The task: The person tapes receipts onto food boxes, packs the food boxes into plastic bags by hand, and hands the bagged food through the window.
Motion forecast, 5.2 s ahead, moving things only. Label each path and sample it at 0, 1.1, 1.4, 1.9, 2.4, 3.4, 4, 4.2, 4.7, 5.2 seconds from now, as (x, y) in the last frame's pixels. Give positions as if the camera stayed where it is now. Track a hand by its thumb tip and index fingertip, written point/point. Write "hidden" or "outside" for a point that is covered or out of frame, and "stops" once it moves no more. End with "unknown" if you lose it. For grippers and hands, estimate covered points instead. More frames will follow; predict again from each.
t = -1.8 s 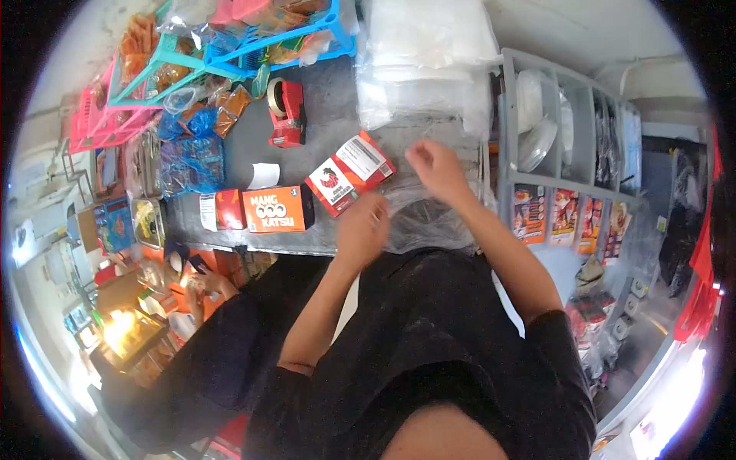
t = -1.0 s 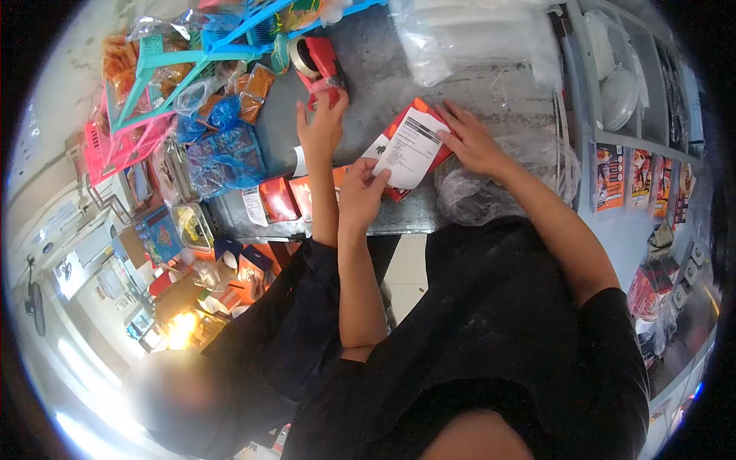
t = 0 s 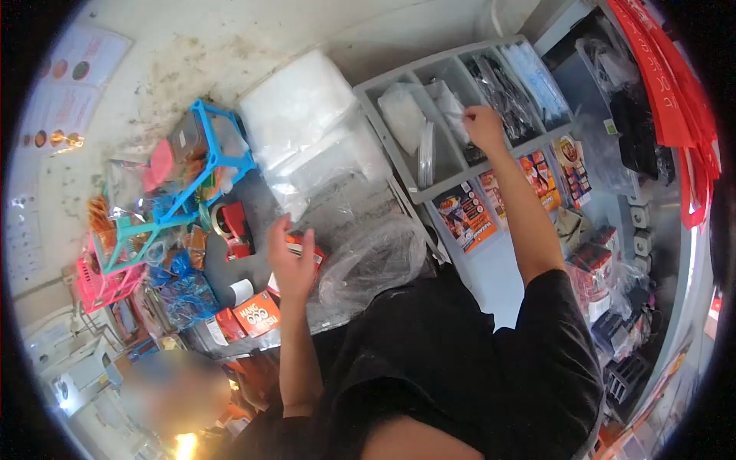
red and white food box with receipt: (301, 260) (301, 260) (301, 260) (301, 260) (301, 260) (301, 260) (289, 274) (292, 271) (349, 299) (349, 265)
clear plastic bag: (370, 264) (370, 264) (370, 264) (370, 264) (370, 264) (370, 264) (363, 272) (371, 262) (375, 291) (379, 267)
thin clear plastic glove: (451, 109) (492, 100) (535, 83) (480, 122) (498, 126) (597, 141) hidden hidden hidden hidden
left hand: (304, 231)/(286, 216) (475, 95)/(460, 98) (431, 112)/(415, 96) (310, 267)/(305, 263) (495, 121)/(495, 122) (471, 116)/(461, 107) (317, 269)/(285, 258) (313, 279)/(280, 265) (360, 324)/(328, 303) (334, 299)/(330, 297)
right hand: (463, 113)/(466, 113) (498, 108)/(500, 111) (535, 94)/(536, 93) (501, 122)/(500, 119) (523, 159)/(520, 158) (599, 153)/(593, 140) (386, 285)/(373, 268) (383, 287)/(375, 267) (370, 292)/(360, 259) (362, 264)/(357, 243)

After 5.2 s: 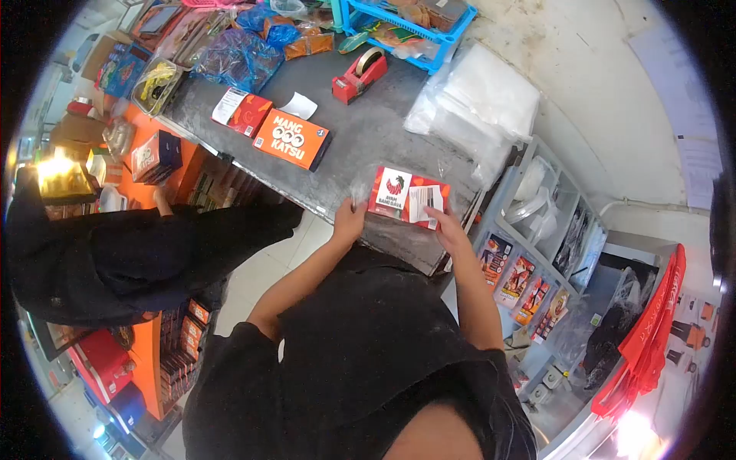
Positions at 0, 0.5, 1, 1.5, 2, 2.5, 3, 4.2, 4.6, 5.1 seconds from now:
red and white food box with receipt: (408, 198) (394, 202) (402, 202) (398, 196) (395, 198) (395, 201) (395, 207) (393, 206) (393, 206) (427, 220)
clear plastic bag: (403, 224) (404, 209) (414, 196) (409, 189) (409, 204) (412, 208) (416, 208) (426, 210) (405, 189) (450, 227)
left hand: (367, 201)/(358, 198) (407, 224)/(405, 217) (394, 188)/(383, 187) (403, 200)/(392, 198) (387, 211)/(384, 204) (382, 211)/(382, 199) (380, 214)/(382, 203) (383, 181)/(384, 183) (385, 240)/(391, 219) (389, 156)/(422, 164)
right hand: (427, 208)/(431, 193) (405, 213)/(415, 197) (416, 217)/(418, 182) (386, 223)/(393, 198) (448, 215)/(446, 215) (459, 218)/(460, 220) (484, 212)/(478, 207) (481, 234)/(463, 218) (417, 195)/(405, 201) (600, 232)/(564, 198)

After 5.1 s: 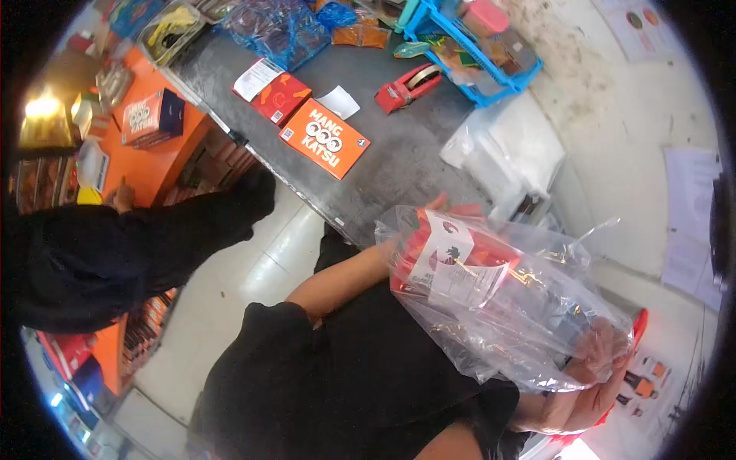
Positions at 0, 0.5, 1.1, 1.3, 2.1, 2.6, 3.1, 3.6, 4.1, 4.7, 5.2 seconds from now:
red and white food box with receipt: (451, 260) (436, 267) (419, 262) (417, 273) (433, 251) (439, 220) (432, 210) (425, 206) (441, 189) (494, 220) (503, 249)
clear plastic bag: (500, 297) (484, 311) (449, 309) (477, 313) (482, 282) (460, 237) (464, 227) (473, 207) (483, 179) (570, 226) (564, 279)
left hand: (441, 198)/(466, 212) (446, 216)/(474, 234) (418, 227)/(452, 242) (423, 207)/(462, 220) (441, 225)/(455, 231) (446, 251)/(448, 193) (487, 244)/(490, 216) (453, 237)/(468, 203) (499, 186)/(499, 183) (636, 298)/(635, 262) (601, 326)/(627, 302)
right hand: (621, 361)/(614, 342) (595, 355)/(583, 310) (526, 385)/(505, 344) (600, 345)/(583, 359) (590, 315)/(578, 308) (514, 233)/(483, 217) (457, 222)/(465, 210) (469, 210)/(473, 201) (497, 245)/(523, 230) (506, 264)/(537, 216) (506, 268)/(526, 228)

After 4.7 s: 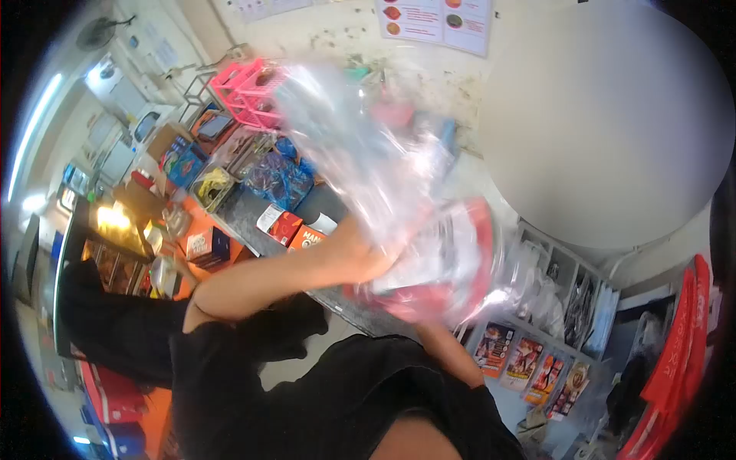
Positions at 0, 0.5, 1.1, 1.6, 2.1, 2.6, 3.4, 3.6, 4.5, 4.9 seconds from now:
red and white food box with receipt: (435, 262) (443, 301) (336, 304) (329, 302) (296, 296) (287, 315) (361, 208) (291, 190) (323, 252) (364, 263)
clear plastic bag: (397, 213) (446, 260) (352, 295) (339, 300) (318, 291) (296, 316) (345, 201) (286, 188) (333, 246) (371, 265)
left hand: (418, 206)/(422, 187) (399, 250)/(416, 216) (384, 283)/(385, 265) (351, 297)/(355, 284) (321, 285)/(322, 276) (311, 313)/(308, 308) (285, 174)/(293, 178) (284, 187)/(286, 187) (343, 270)/(349, 262) (380, 287)/(382, 279)
right hand: (407, 276)/(450, 236) (424, 285)/(454, 254) (352, 324)/(316, 266) (355, 297)/(333, 247) (425, 277)/(401, 233) (338, 324)/(355, 324) (306, 185)/(298, 190) (316, 219)/(314, 222) (358, 256)/(362, 226) (388, 284)/(393, 267)

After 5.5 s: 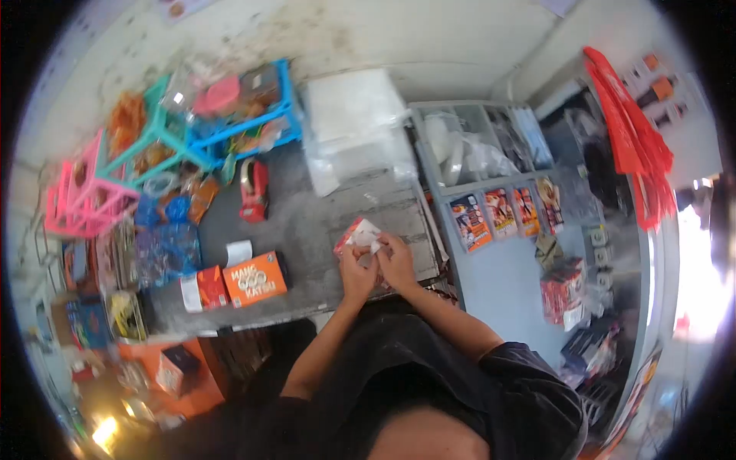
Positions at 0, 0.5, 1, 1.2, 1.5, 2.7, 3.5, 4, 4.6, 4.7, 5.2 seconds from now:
red and white food box with receipt: (361, 243) (404, 235) (407, 229) (412, 230) (411, 226) (417, 223) (417, 226) (416, 231) (416, 239) (423, 251) (531, 316)
clear plastic bag: (365, 243) (402, 233) (405, 230) (410, 232) (409, 227) (415, 224) (414, 227) (413, 232) (416, 239) (422, 252) (529, 316)
left hand: (375, 252)/(362, 246) (400, 235)/(390, 224) (396, 219)/(395, 209) (406, 224)/(404, 216) (406, 218)/(400, 212) (413, 224)/(408, 223) (412, 216)/(400, 211) (413, 224)/(404, 211) (424, 247)/(414, 226) (427, 256)/(417, 235) (502, 324)/(502, 296)
right hand: (381, 247)/(380, 238) (412, 232)/(418, 217) (404, 226)/(404, 216) (409, 219)/(405, 216) (404, 216)/(405, 203) (424, 226)/(427, 210) (419, 219)/(418, 212) (411, 233)/(411, 231) (404, 229)/(402, 231) (407, 239)/(401, 250) (547, 322)/(521, 339)

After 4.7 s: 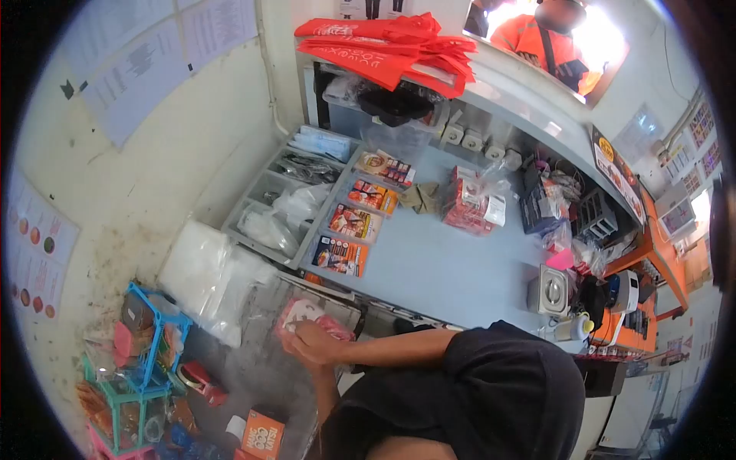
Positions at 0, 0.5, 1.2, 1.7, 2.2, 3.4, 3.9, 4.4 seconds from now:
red and white food box with receipt: (313, 323) (411, 292) (544, 251) (556, 254) (561, 171) hidden hidden hidden
clear plastic bag: (313, 324) (410, 295) (540, 259) (554, 259) (573, 160) hidden hidden hidden
orange Mang Katsu food box: (263, 435) (263, 435) (263, 435) hidden hidden (261, 436) (277, 404) (272, 401)
white paper receipt: (236, 427) (236, 427) (236, 427) (236, 427) (236, 427) (236, 427) (253, 411) (242, 415)
left hand: (320, 323)/(303, 315) (404, 317)/(380, 301) (546, 249)/(538, 249) (561, 253)/(551, 255) (582, 146)/(582, 130) outside (277, 427)/(284, 431) (272, 421)/(279, 426)
right hand: (286, 333)/(297, 339) (398, 305)/(409, 327) (547, 239)/(539, 217) (551, 241)/(539, 219) (567, 159)/(563, 146) (327, 224)/(316, 214) (250, 410)/(255, 399) (230, 408)/(230, 407)

